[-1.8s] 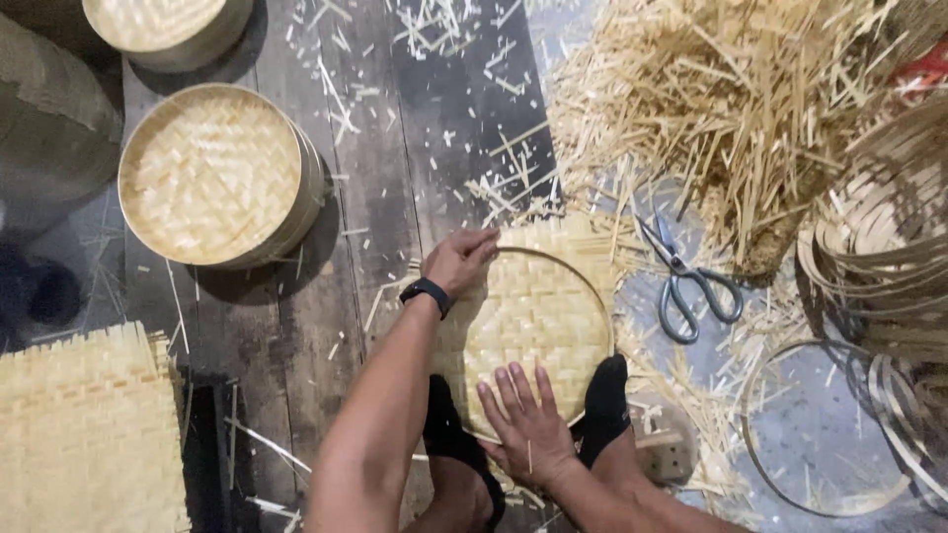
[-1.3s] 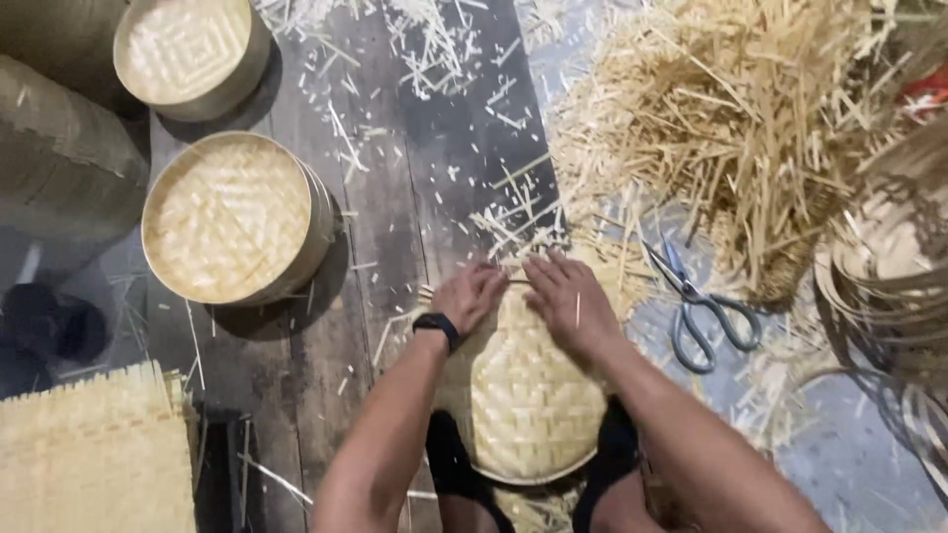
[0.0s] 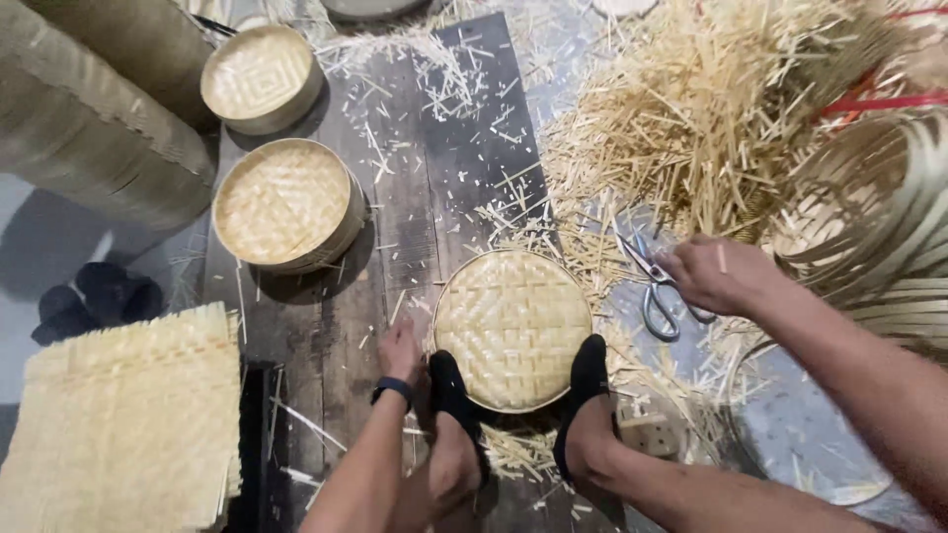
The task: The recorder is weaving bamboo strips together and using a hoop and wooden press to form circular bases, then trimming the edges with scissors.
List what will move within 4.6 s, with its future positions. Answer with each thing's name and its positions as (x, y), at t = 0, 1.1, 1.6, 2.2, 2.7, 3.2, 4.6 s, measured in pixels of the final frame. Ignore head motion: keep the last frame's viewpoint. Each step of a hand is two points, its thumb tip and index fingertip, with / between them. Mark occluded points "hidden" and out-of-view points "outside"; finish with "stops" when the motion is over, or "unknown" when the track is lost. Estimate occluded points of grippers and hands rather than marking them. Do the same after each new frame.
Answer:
metal scissors: (656, 278) (656, 278) (679, 309) (659, 366) (620, 351) (633, 343) (613, 322)
round wooden press mold: hidden (547, 360) (539, 372) (521, 374) (524, 377) (528, 371) (524, 368)
woven bamboo mat: (512, 329) (546, 363) (539, 376) (524, 379) (526, 377) (531, 373) hidden
thin bamboo hoop: (512, 332) (546, 361) (539, 375) (521, 376) stops
left hand: (406, 319)/(407, 324) (460, 339)/(470, 338) (554, 336)/(491, 332) (565, 377)/(529, 330) (567, 384)/(537, 332) (564, 400)/(558, 338) (569, 412)/(532, 356)
right hand: (662, 259)/(684, 270) (643, 329)/(616, 339) (677, 355)/(709, 336) (659, 412)/(683, 410) (635, 384)/(644, 369) (639, 378)/(655, 365) (625, 353)/(648, 338)

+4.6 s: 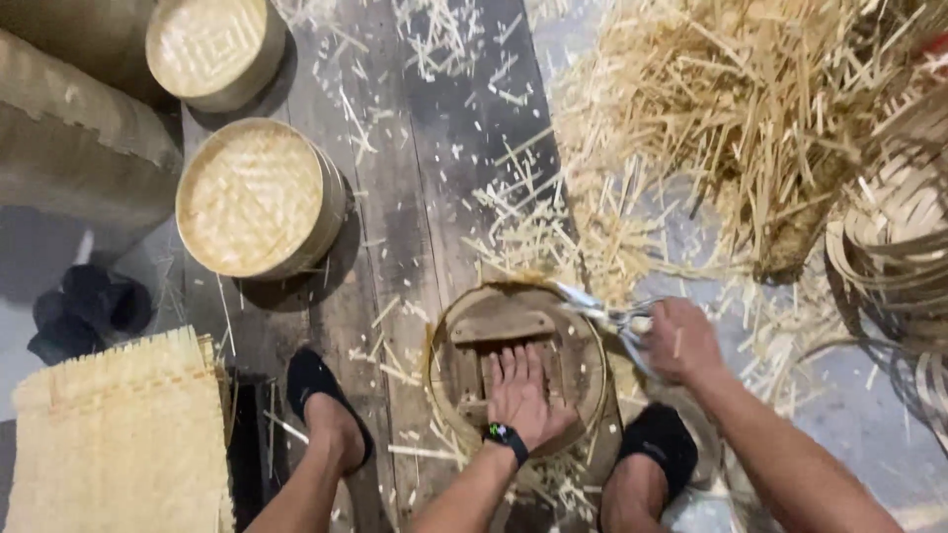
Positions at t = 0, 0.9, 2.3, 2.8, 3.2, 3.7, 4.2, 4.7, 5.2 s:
metal scissors: (615, 318) (599, 317) (585, 320) (582, 323) (596, 331) (583, 320) stops
round wooden press mold: (517, 367) (521, 385) (519, 389) (510, 383) (509, 386) (512, 384) (513, 385) (516, 388) (514, 396)
thin bamboo hoop: (517, 370) (521, 386) (519, 388) (510, 385) (509, 386) (512, 385) (514, 386) (516, 390) (514, 397)
left hand: (570, 414)/(526, 352) (528, 459)/(539, 376) (559, 443)/(551, 354) (574, 369)/(509, 348) (573, 401)/(521, 353) (569, 433)/(532, 365) (546, 457)/(538, 385) (516, 441)/(542, 403) (502, 466)/(538, 418)
right hand: (632, 341)/(659, 321) (619, 335)/(637, 309) (624, 317)/(625, 313) (606, 338)/(622, 316) (617, 347)/(630, 329) (602, 333)/(623, 309) (620, 334)/(623, 319) (625, 338)/(635, 331) (602, 332)/(608, 307)

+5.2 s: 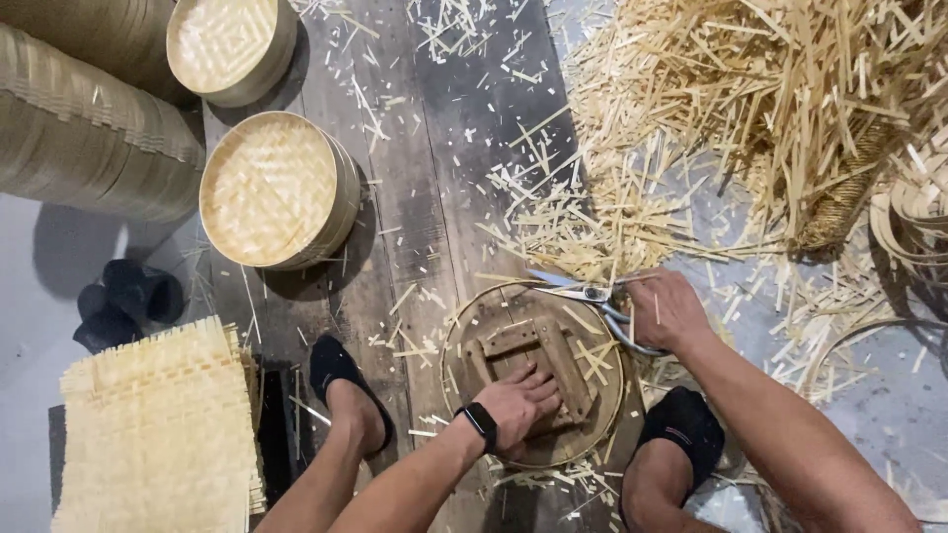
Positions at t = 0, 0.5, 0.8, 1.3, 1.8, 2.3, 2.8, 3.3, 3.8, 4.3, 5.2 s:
metal scissors: (598, 296) (708, 269) stops
round wooden press mold: (533, 373) (538, 377) (538, 377) (538, 377) (531, 382) (544, 355) (536, 337) (683, 379) (617, 368) (565, 358) (443, 336)
woven bamboo mat: hidden hidden hidden hidden hidden hidden (535, 332) (510, 286) (502, 318) (534, 331) (259, 192)
thin bamboo hoop: (533, 375) (534, 377) (535, 370) (533, 372) (534, 376) (545, 354) (534, 331) (509, 287) (502, 319) (534, 331) (258, 192)
left hand: (522, 442)/(558, 395) (555, 334)/(546, 347) (559, 283)/(546, 284) (552, 278)/(539, 275) (463, 316)/(462, 318) (497, 422)/(493, 416) (490, 376)/(470, 362) (426, 302)/(432, 294) (394, 265)/(404, 279) (599, 414)/(603, 374) (302, 252)/(315, 234)
right hand: (624, 308)/(630, 282) (705, 322)/(739, 302) (617, 352)/(623, 352) (610, 353)/(618, 354) (619, 380)/(621, 379) (630, 381)/(636, 384) (568, 349)/(559, 321) (780, 364)/(733, 339) (656, 358)/(613, 367) (660, 389)/(652, 401) (673, 397)/(666, 405)

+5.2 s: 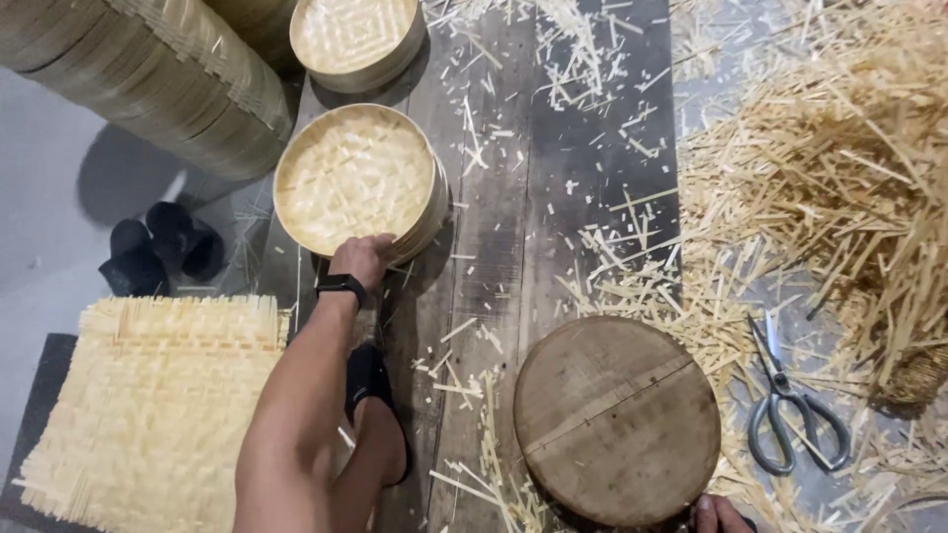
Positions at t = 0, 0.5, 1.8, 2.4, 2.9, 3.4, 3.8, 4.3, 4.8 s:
woven bamboo mat: (156, 412) (153, 424) (619, 413) (618, 395) (666, 395) (606, 397) (601, 378) (591, 386) (609, 399)
thin bamboo hoop: outside outside outside outside outside outside outside outside (771, 425)
left hand: (377, 251)/(393, 236) (328, 359)/(251, 307) (520, 385)/(495, 373) (525, 376)/(506, 376) (615, 455)/(613, 463) (517, 386)/(490, 364) (604, 466)/(604, 383) (602, 471)/(592, 385) (589, 342)/(628, 355)
right hand: (707, 500)/(695, 504) (702, 491)/(698, 486) (713, 442)/(717, 447) (618, 442)/(628, 388) (624, 459)/(621, 398) (605, 450)/(612, 395) (763, 450)/(798, 429) outside outside

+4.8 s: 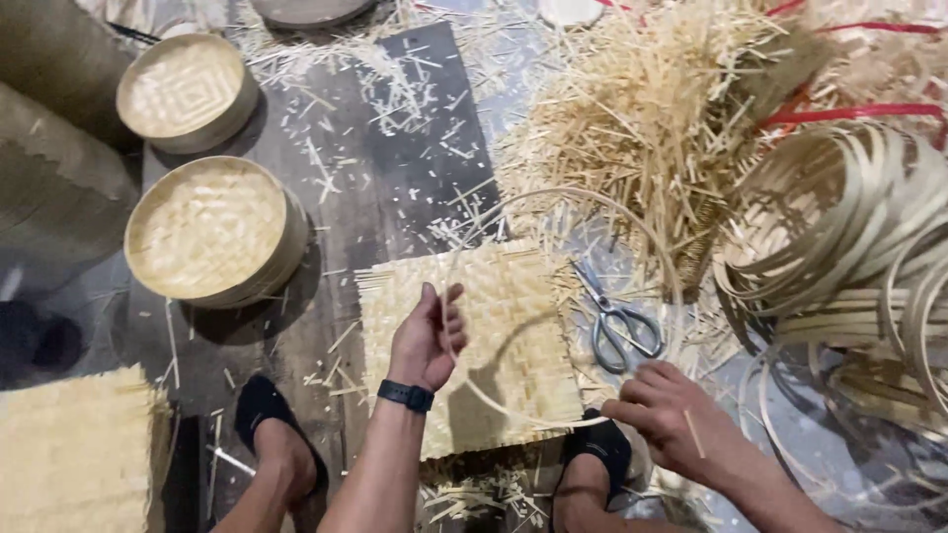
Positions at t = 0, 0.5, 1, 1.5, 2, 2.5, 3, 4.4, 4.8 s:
woven bamboo mat: (471, 348) (471, 348) (471, 348) (471, 348) (471, 348) (471, 348) (471, 348) (467, 327) (467, 335)
thin bamboo hoop: (563, 308) (516, 362) (500, 356) (464, 321) (466, 345) (469, 345) (474, 352) (465, 326) (466, 337)
left hand: (425, 290)/(463, 296) (393, 314)/(399, 338) (374, 311)/(381, 333) (359, 326)/(360, 313) (387, 361)/(379, 347) (388, 358)/(382, 347) (392, 360)/(390, 352) (449, 247)/(445, 260) (447, 253)/(443, 270)
right hand: (645, 423)/(609, 404) (596, 294)/(579, 271) (578, 292)/(561, 269) (551, 285)/(550, 264) (542, 324)/(550, 310) (545, 325)/(552, 318) (551, 326)/(554, 324) (469, 241)/(468, 243) (508, 262)/(514, 289)

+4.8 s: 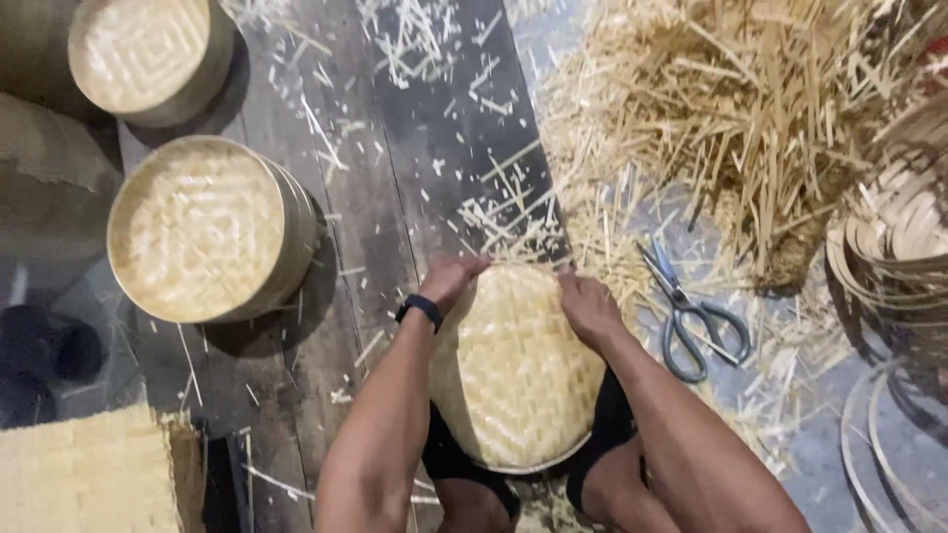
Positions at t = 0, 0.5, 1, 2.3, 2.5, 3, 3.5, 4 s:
metal scissors: (681, 302) (681, 302) (681, 302) (690, 311) (690, 313) (671, 365) (644, 349) (616, 336)
round wooden press mold: hidden hidden hidden (551, 408) (549, 397) (525, 395) (522, 396) (527, 410)
woven bamboo mat: (515, 364) (507, 367) (505, 389) (558, 420) (555, 406) (536, 406) (531, 409) (536, 426)
thin bamboo hoop: (515, 370) (507, 372) (505, 393) (558, 420) (555, 406) (530, 405) (525, 407) (532, 420)
left hand: (486, 255)/(480, 273) (438, 287)/(435, 313) (350, 380)/(347, 383) (538, 365)/(488, 343) (586, 350)/(508, 332) (584, 403)/(550, 343) (574, 416)/(555, 351) (568, 448)/(575, 378)
right hand: (565, 270)/(570, 297) (564, 276)/(569, 302) (692, 340)/(734, 364) (693, 360)/(725, 331) (697, 368)/(721, 339) (663, 406)/(690, 362) (650, 376)/(672, 354) (623, 360)/(647, 331)

